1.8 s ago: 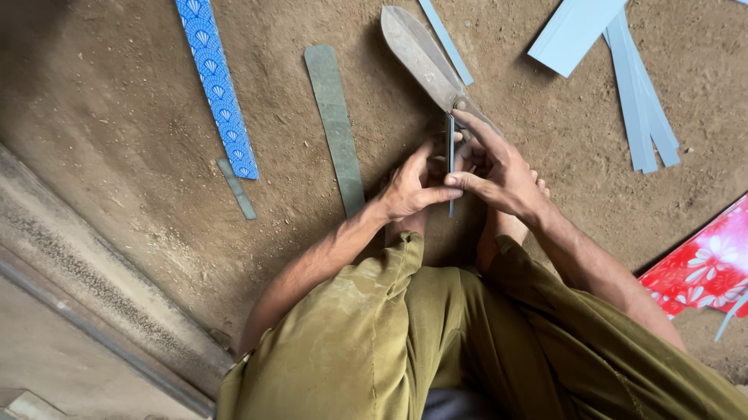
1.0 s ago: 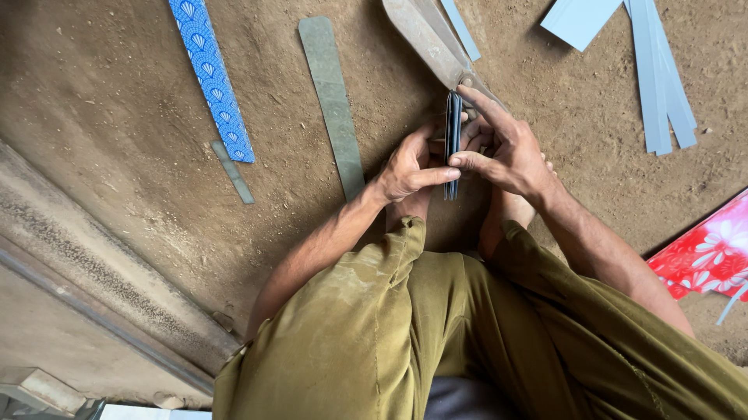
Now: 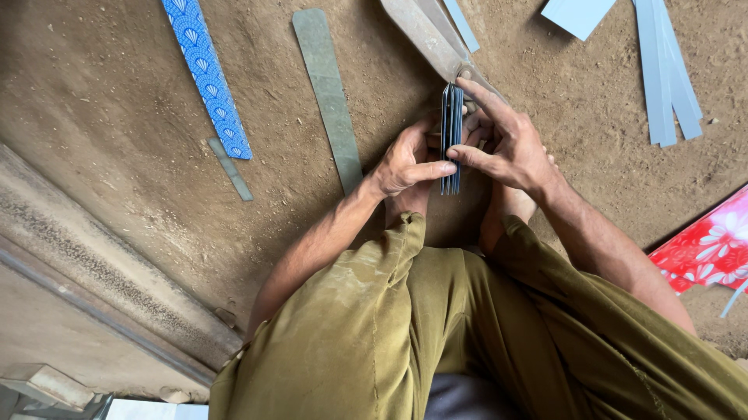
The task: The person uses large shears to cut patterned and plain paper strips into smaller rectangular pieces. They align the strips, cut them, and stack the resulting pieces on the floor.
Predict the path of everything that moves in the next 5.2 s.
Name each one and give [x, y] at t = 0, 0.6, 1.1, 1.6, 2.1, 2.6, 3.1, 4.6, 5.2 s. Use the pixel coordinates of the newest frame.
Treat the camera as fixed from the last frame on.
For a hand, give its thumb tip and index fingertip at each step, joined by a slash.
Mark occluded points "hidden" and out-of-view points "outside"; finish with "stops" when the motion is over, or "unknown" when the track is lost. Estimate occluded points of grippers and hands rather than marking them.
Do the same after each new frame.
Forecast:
left hand: [451, 170]/[459, 113] [449, 170]/[458, 120] [446, 171]/[457, 130] [450, 173]/[459, 120] [453, 173]/[460, 114] [454, 173]/[463, 116] stops
right hand: [453, 156]/[463, 82] [456, 156]/[464, 82] [456, 158]/[464, 82] [459, 153]/[466, 82] [456, 156]/[465, 84] [457, 160]/[463, 87] [459, 160]/[464, 87] [453, 161]/[471, 147] [453, 157]/[472, 148]

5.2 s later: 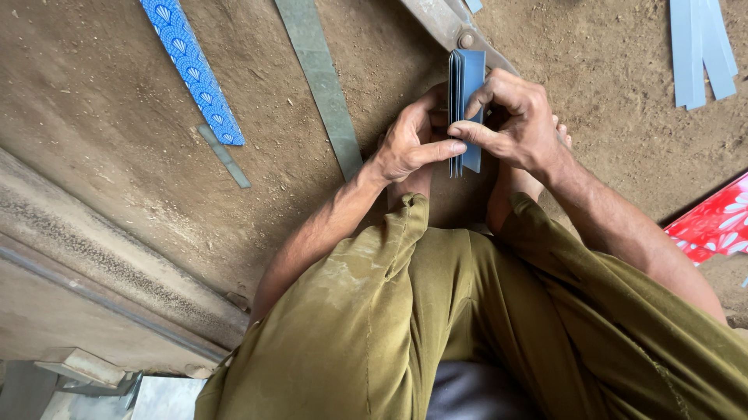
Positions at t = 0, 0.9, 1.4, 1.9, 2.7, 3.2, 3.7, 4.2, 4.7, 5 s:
left hand: [462, 148]/[469, 85] [453, 156]/[459, 119] [462, 154]/[464, 100] [462, 152]/[465, 92] [461, 153]/[462, 131] [464, 154]/[465, 132] [464, 156]/[460, 131] [461, 154]/[458, 132] [462, 152]/[454, 117] [422, 112]/[437, 95]
right hand: [454, 130]/[475, 118] [455, 131]/[474, 120] [453, 133]/[477, 77] [457, 133]/[473, 69] [462, 127]/[475, 65] [479, 120]/[472, 112] [457, 133]/[476, 119] [455, 132]/[474, 119] [453, 127]/[476, 83] [462, 107]/[479, 55]

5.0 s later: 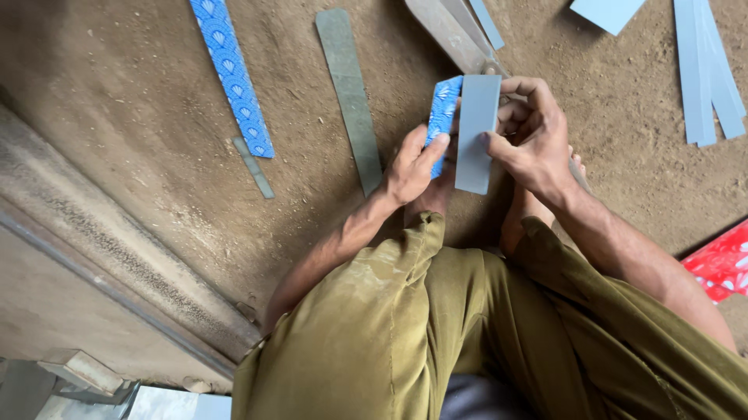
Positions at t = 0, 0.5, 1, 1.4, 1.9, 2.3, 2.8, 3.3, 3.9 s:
stack of blue patterned rectangles: [476, 133] [482, 121] [458, 119] [443, 128] [408, 73] [226, 41] [231, 52] [243, 113] [243, 113]
short grey-green rectangular template: hidden [401, 76] [401, 76] [401, 76] [401, 76] [401, 76] [401, 76] [401, 76] [438, 122]
left hand: [444, 137]/[459, 122] [463, 148]/[448, 90] [451, 122]/[447, 86] [415, 159]/[448, 134] [412, 109]/[375, 54] [238, 61]/[177, 23] [253, 72]/[209, 42] [423, 91]/[386, 58] [433, 120]/[431, 114]
right hand: [482, 134]/[500, 88] [488, 120]/[505, 81] [456, 131]/[442, 82] [458, 106]/[460, 112] [428, 85]/[422, 85] [482, 87]/[479, 88] [552, 57]/[558, 43] outside [462, 151]/[462, 116]

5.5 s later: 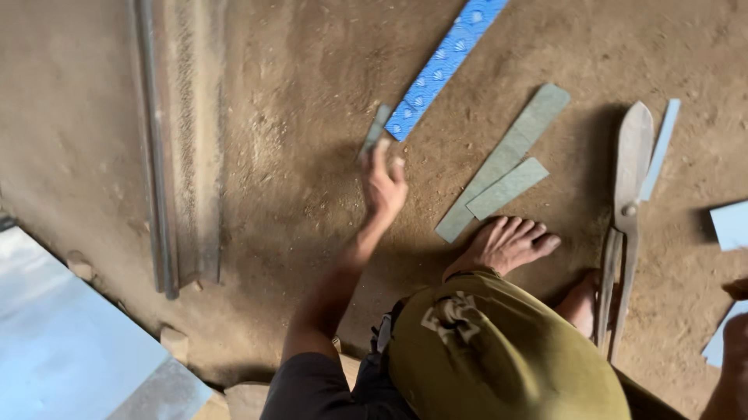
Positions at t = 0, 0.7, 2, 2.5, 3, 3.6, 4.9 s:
large metal shears: [629, 209] [629, 209] [629, 209] [599, 218] [609, 226] [614, 229] [598, 222]
narrow grey-green template strip: [375, 132] [368, 155] [589, 225] hidden hidden [642, 124] [608, 162]
blue patterned rectangular piece: hidden [721, 258] [630, 234] hidden hidden [685, 107] hidden
left hand: [400, 160]/[384, 139] [371, 154]/[364, 143] [586, 233]/[597, 191] unknown
right hand: [720, 265]/[719, 271] [709, 258]/[745, 246] [571, 275]/[614, 240] [580, 374]/[594, 371] [579, 373]/[579, 362] [568, 375]/[572, 361] [564, 349]/[568, 360]

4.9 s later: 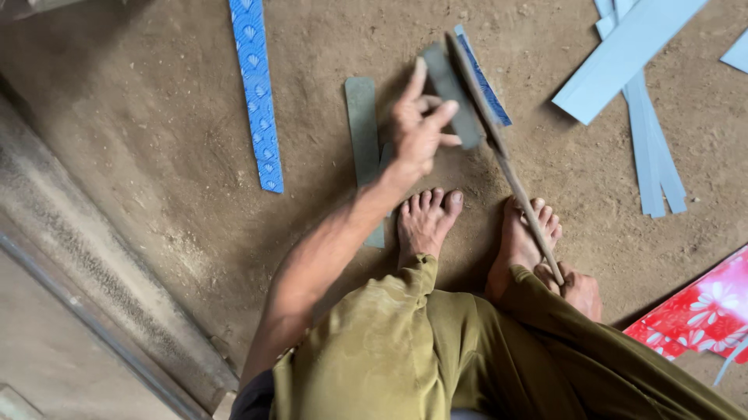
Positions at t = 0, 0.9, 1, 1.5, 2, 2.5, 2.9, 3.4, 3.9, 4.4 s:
large metal shears: [496, 142] [492, 148] [492, 148] [492, 148] [492, 148] [492, 148] [492, 148] [486, 141] [516, 182] [507, 156]
narrow grey-green template strip: [451, 96] [346, 70] [345, 71] [497, 121] [533, 126] [553, 165] [563, 160] [426, 77] [400, 83] [419, 94]
long wide blue patterned strip with plain back: [631, 49] outside outside outside outside [699, 130] [683, 133] [545, 56] [499, 48] [532, 48]
left hand: [448, 108]/[420, 60] [356, 95]/[338, 68] [353, 92]/[343, 74] [494, 123]/[497, 85] [531, 131]/[539, 82] [552, 163]/[568, 111] [558, 166]/[575, 109] [428, 80]/[463, 43] [389, 86]/[424, 50] [405, 95]/[441, 61]
right hand: [538, 270]/[550, 277] [613, 112]/[656, 89] [611, 139]/[647, 120] [567, 152]/[653, 115] [576, 159]/[622, 133] [525, 223]/[594, 179] [528, 213]/[571, 180] [562, 267]/[589, 250] [563, 302]/[564, 289] [559, 290]/[558, 281]

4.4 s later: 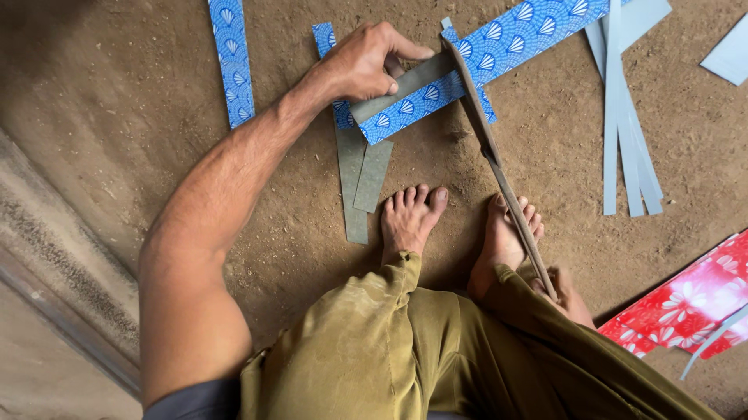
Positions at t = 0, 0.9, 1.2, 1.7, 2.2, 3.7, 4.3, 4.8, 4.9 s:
large metal shears: [490, 152] [497, 149] [497, 150] [485, 151] [485, 155] [472, 148] [474, 151] [499, 140] [499, 140]
narrow grey-green template strip: [403, 86] [432, 47] [437, 49] [428, 51] [449, 106] [439, 158] [418, 85] [412, 32] [428, 46]
blue patterned rectangular piece: hidden [439, 19] [446, 21] [436, 23] hidden [331, 84] stops
blue patterned rectangular piece: hidden [460, 31] [468, 34] [459, 38] [480, 97] [452, 157] [430, 83] [428, 27] [448, 43]
left hand: [389, 87]/[425, 53] [428, 52]/[388, 4] [434, 53]/[397, 4] [427, 57]/[393, 4] [445, 116]/[418, 71] [439, 164]/[420, 120] [413, 102]/[390, 58] [396, 17]/outside [408, 29]/[395, 12]
right hand: [537, 285]/[537, 276] [537, 291]/[532, 276] [550, 283]/[543, 279] [530, 283]/[531, 283] [528, 279]/[536, 282] [452, 216]/[469, 155] [501, 244]/[531, 208] [549, 282]/[545, 275] [547, 285]/[541, 279]

